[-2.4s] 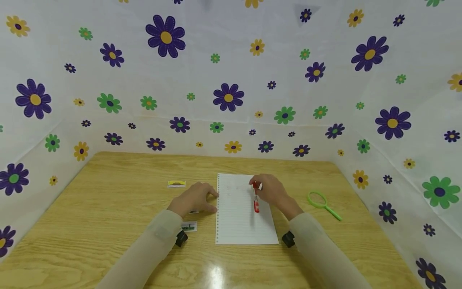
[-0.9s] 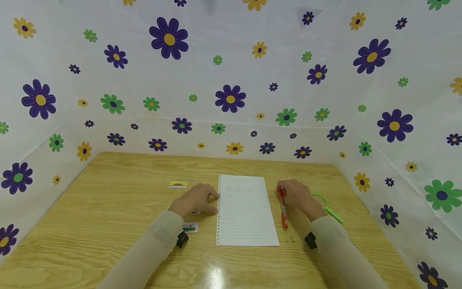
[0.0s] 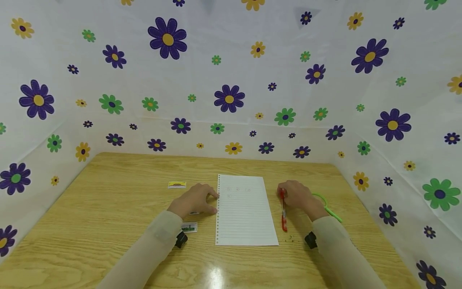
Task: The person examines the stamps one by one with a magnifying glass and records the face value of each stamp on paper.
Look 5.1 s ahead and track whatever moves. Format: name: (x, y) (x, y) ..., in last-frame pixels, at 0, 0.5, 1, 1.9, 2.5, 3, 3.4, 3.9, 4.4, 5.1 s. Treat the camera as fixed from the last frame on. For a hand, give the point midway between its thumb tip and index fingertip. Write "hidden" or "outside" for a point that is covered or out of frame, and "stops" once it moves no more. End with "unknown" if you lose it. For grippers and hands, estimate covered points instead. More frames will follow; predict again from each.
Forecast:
green magnifying glass: (325, 207) (325, 207) (325, 207) (325, 207) (324, 207) (319, 204) (300, 191) (267, 182) (241, 181) (217, 181)
left hand: (220, 203) (220, 202) (216, 196) (177, 180) stops
right hand: (282, 195) (282, 194) (286, 190) (322, 200) (326, 206) (320, 203) (301, 192) (269, 181) (243, 181) (222, 180)

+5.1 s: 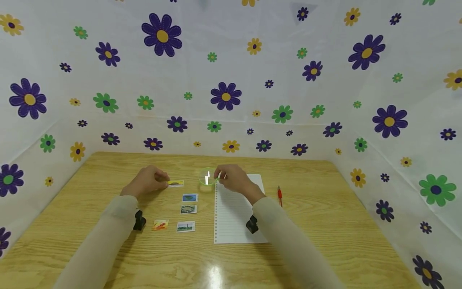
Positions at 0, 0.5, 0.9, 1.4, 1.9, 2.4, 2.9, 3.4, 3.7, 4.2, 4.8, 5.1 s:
green magnifying glass: (214, 180) (199, 182) (193, 184) (189, 185) (190, 185) (190, 185) (219, 176) (262, 182) (280, 183) (301, 188) (313, 197) (317, 199)
right hand: (219, 179) (204, 181) (198, 182) (195, 182) (196, 183) (197, 183) (223, 176) (265, 181) (282, 182) (303, 189) (314, 197) (318, 198)

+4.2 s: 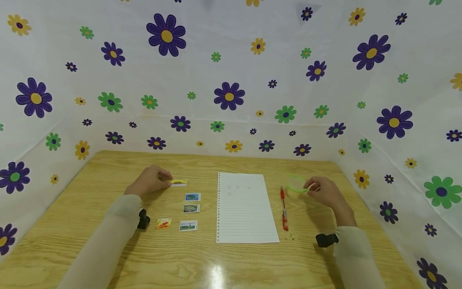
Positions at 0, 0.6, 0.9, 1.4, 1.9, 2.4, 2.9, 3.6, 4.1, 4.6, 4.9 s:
green magnifying glass: (304, 189) (316, 197) (320, 199) (322, 202) (323, 202) stops
left hand: (176, 180) (175, 181) (175, 180) (175, 181) (176, 181) (176, 181) (176, 179) (190, 178) (218, 194) (225, 210) (224, 212)
right hand: (305, 190) (317, 197) (321, 199) (321, 201) (322, 197) (313, 192) (306, 190) (292, 190) (287, 190) (285, 193) (283, 195)

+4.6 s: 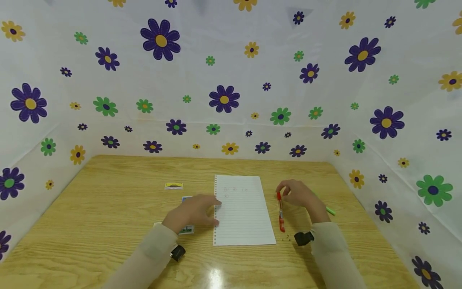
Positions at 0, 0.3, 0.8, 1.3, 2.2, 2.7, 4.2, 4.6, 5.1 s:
red pen: (281, 211) (281, 210) (279, 211) (279, 211) (272, 199) (280, 182) (253, 186) stops
right hand: (281, 194) (280, 196) (280, 200) (280, 201) (275, 194) (266, 185) (238, 190) stops

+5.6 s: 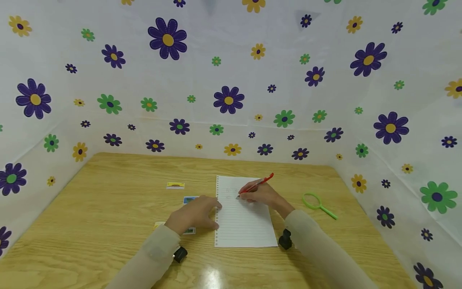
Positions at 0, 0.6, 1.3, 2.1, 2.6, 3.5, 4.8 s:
red pen: (256, 186) (257, 184) (258, 185) (259, 185) (259, 187) (260, 187) (279, 192)
right hand: (242, 193) (243, 192) (244, 192) (243, 192) (244, 192) (244, 192) (268, 186)

